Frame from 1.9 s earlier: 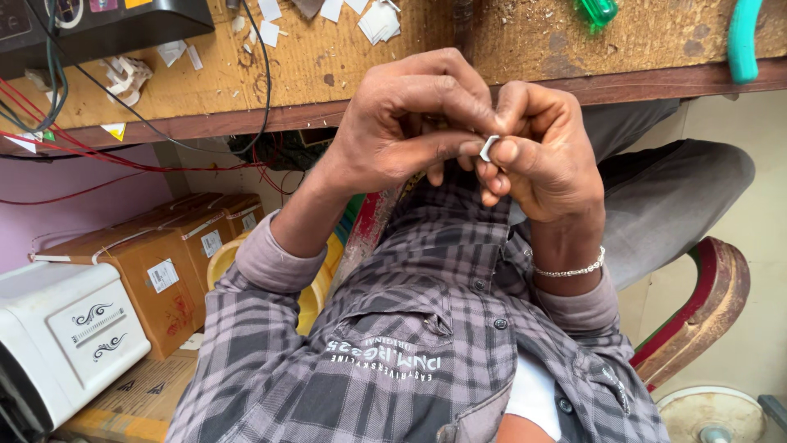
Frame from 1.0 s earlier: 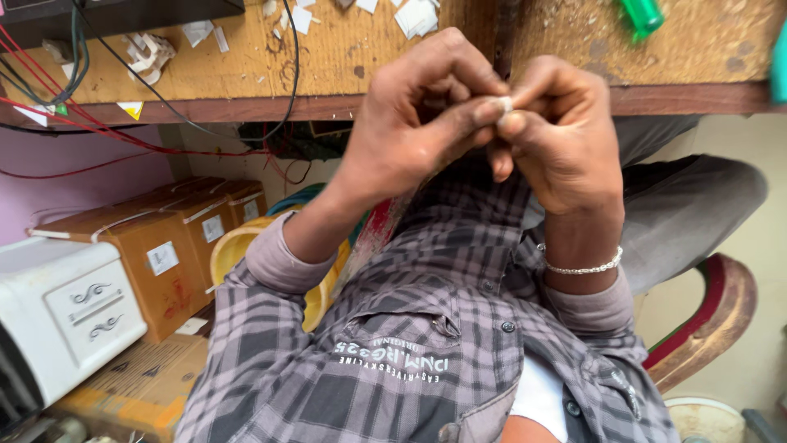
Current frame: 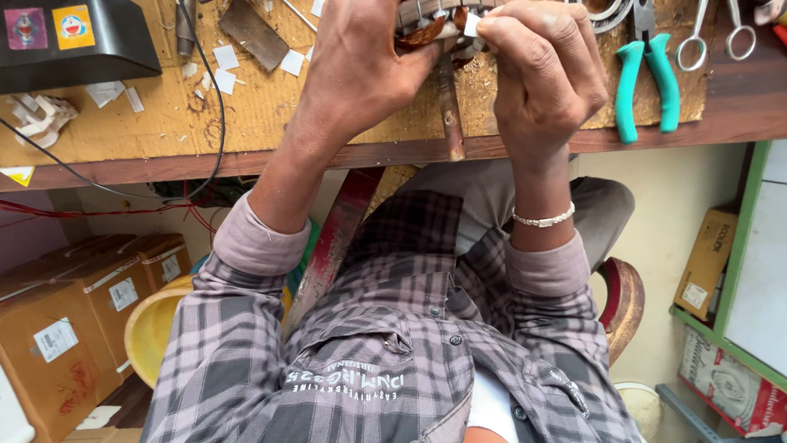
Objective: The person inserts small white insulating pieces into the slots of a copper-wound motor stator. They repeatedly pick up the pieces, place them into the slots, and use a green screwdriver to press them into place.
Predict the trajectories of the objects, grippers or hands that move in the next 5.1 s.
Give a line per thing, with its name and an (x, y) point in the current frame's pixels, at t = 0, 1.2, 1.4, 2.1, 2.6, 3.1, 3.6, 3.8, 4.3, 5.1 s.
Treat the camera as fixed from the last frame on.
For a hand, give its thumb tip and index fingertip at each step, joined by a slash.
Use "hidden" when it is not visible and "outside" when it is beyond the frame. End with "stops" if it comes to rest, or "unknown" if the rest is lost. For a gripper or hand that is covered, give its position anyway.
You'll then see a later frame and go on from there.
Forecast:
copper-wound motor stator: (440, 15) (450, 16) (452, 16) (443, 14) (411, 34) (419, 26) (413, 28) (416, 26) (424, 25) (424, 27)
small white insulating piece: (472, 25) (452, 23) (451, 28) (447, 23) (412, 54) (423, 55) (415, 52) (416, 49) (418, 48) hidden
right hand: (485, 17)/(488, 14) (483, 49)/(453, 29) (480, 60)/(458, 39) (471, 51)/(443, 19) (416, 71)/(457, 21) (428, 56)/outside (456, 50)/outside (460, 50)/outside (456, 53)/outside (454, 53)/outside

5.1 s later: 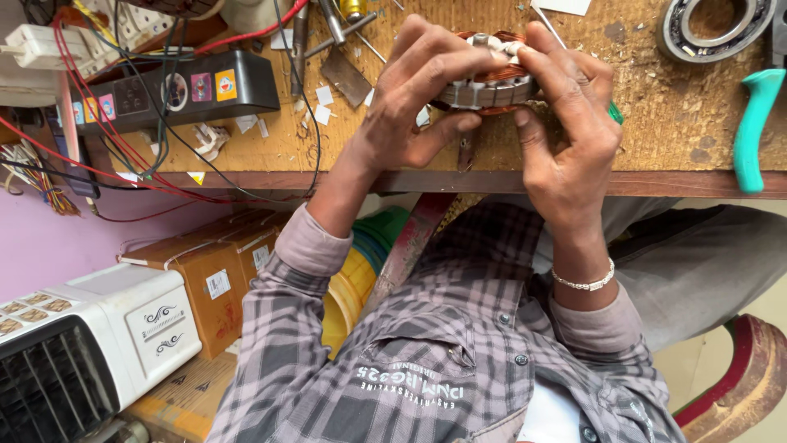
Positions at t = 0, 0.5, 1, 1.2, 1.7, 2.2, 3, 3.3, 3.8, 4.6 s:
copper-wound motor stator: (483, 86) (482, 72) (469, 69) (464, 65) (460, 78) hidden hidden hidden hidden (458, 89)
small white insulating piece: hidden hidden hidden hidden hidden hidden (413, 182) (441, 195) (444, 215) (501, 197)
left hand: (485, 124)/(487, 50) (471, 78)/(461, 44) (468, 101)/(461, 27) (467, 98)/(456, 29) (466, 108)/(456, 40) (351, 112)/(334, 109) (404, 186)/(407, 179) (432, 193)/(434, 188) (439, 215)/(444, 206) (492, 201)/(494, 192)
right hand: (519, 104)/(525, 55) (519, 112)/(578, 48) (490, 103)/(516, 15) (471, 98)/(486, 22) (475, 104)/(483, 35) (602, 92)/(624, 66) (475, 188)/(476, 175) (441, 193)/(442, 184) (451, 213)/(456, 214) (506, 201)/(528, 174)

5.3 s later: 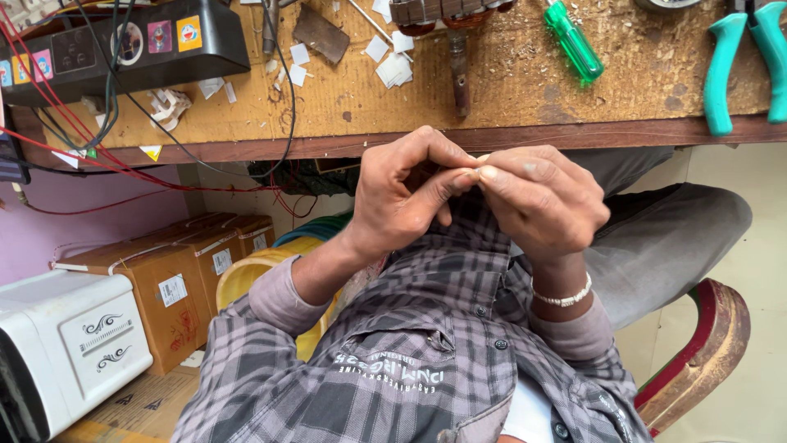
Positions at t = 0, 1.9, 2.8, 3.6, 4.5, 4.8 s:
copper-wound motor stator: (450, 7) hidden outside outside outside outside
small white insulating piece: (478, 166) (526, 47) (462, 42) outside outside outside
right hand: (471, 169)/(490, 164) (532, 45)/(556, 37) (465, 33)/(492, 32) outside outside outside

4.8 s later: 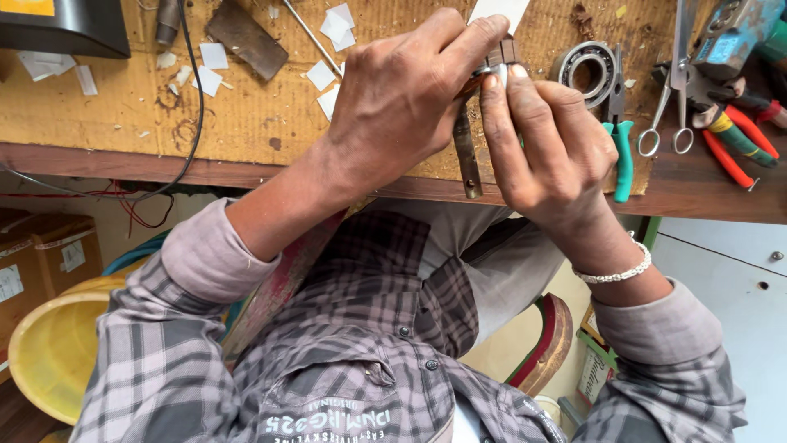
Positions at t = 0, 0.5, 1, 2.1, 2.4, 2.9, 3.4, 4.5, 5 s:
copper-wound motor stator: (486, 62) (478, 79) (505, 121) (553, 119) (552, 119) (557, 106) (545, 124) (527, 106) (537, 76)
small white insulating piece: (502, 74) (474, 80) (466, 135) (464, 130) (465, 131) (464, 124) hidden hidden hidden
left hand: (460, 72)/(493, 22) (463, 80)/(488, 26) (468, 160)/(466, 66) (476, 147)/(486, 86) (474, 146)/(489, 94) (469, 140)/(490, 72) (454, 134)/(463, 35) (450, 125)/(464, 53) (468, 136)/(482, 35)
right hand: (502, 92)/(493, 68) (472, 107)/(478, 76) (463, 152)/(496, 81) (483, 140)/(526, 68) (481, 143)/(522, 76) (490, 135)/(523, 70) (480, 157)/(536, 75) (489, 129)/(502, 63) (487, 129)/(504, 61)

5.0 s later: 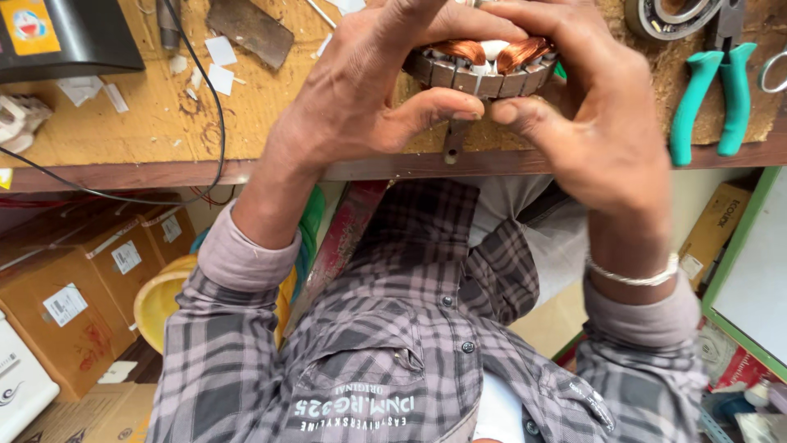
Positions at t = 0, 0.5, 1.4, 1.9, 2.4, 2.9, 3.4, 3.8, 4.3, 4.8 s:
copper-wound motor stator: (482, 70) (426, 110) (474, 129) stops
small white insulating piece: hidden hidden (290, 165) (343, 181) (404, 199) (429, 216) (435, 212) (444, 193) (456, 221) (470, 254)
left hand: (460, 115)/outside (302, 92)/(262, 51) (283, 174)/(284, 176) (287, 187)/(288, 175) (396, 206)/(395, 200) (420, 215)/(424, 205) (428, 222)/(428, 213) (436, 202)/(440, 183) (467, 218)/(480, 212) (455, 261)/(455, 252)
right hand: (479, 106)/(501, 10) (468, 162)/(516, 27) (456, 216)/(449, 189) (377, 215)/(382, 194) (413, 195)/(417, 194) (429, 211)/(442, 218) (438, 205)/(442, 192) (455, 194)/(460, 182) (488, 210)/(501, 203) (462, 252)/(485, 261)

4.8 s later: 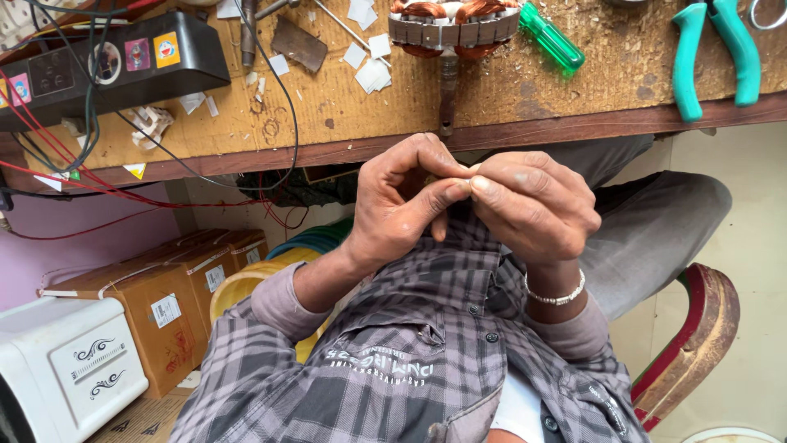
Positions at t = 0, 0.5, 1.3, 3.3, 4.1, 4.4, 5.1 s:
copper-wound motor stator: (454, 26) (454, 26) (454, 26) (459, 7) outside outside outside
small white insulating piece: (473, 174) (473, 164) (481, 172) (477, 11) outside (479, 17) (471, 18)
left hand: (462, 184)/(463, 177) (462, 168)/(459, 160) (481, 171)/(474, 169) (448, 40)/outside (450, 10)/outside (456, 21)/outside (446, 20)/outside
right hand: (467, 173)/(483, 171) (467, 167)/(486, 155) (488, 167)/(489, 166) (510, 15)/(480, 9) (483, 44)/(468, 4) (494, 43)/(472, 16) (481, 45)/(462, 16)

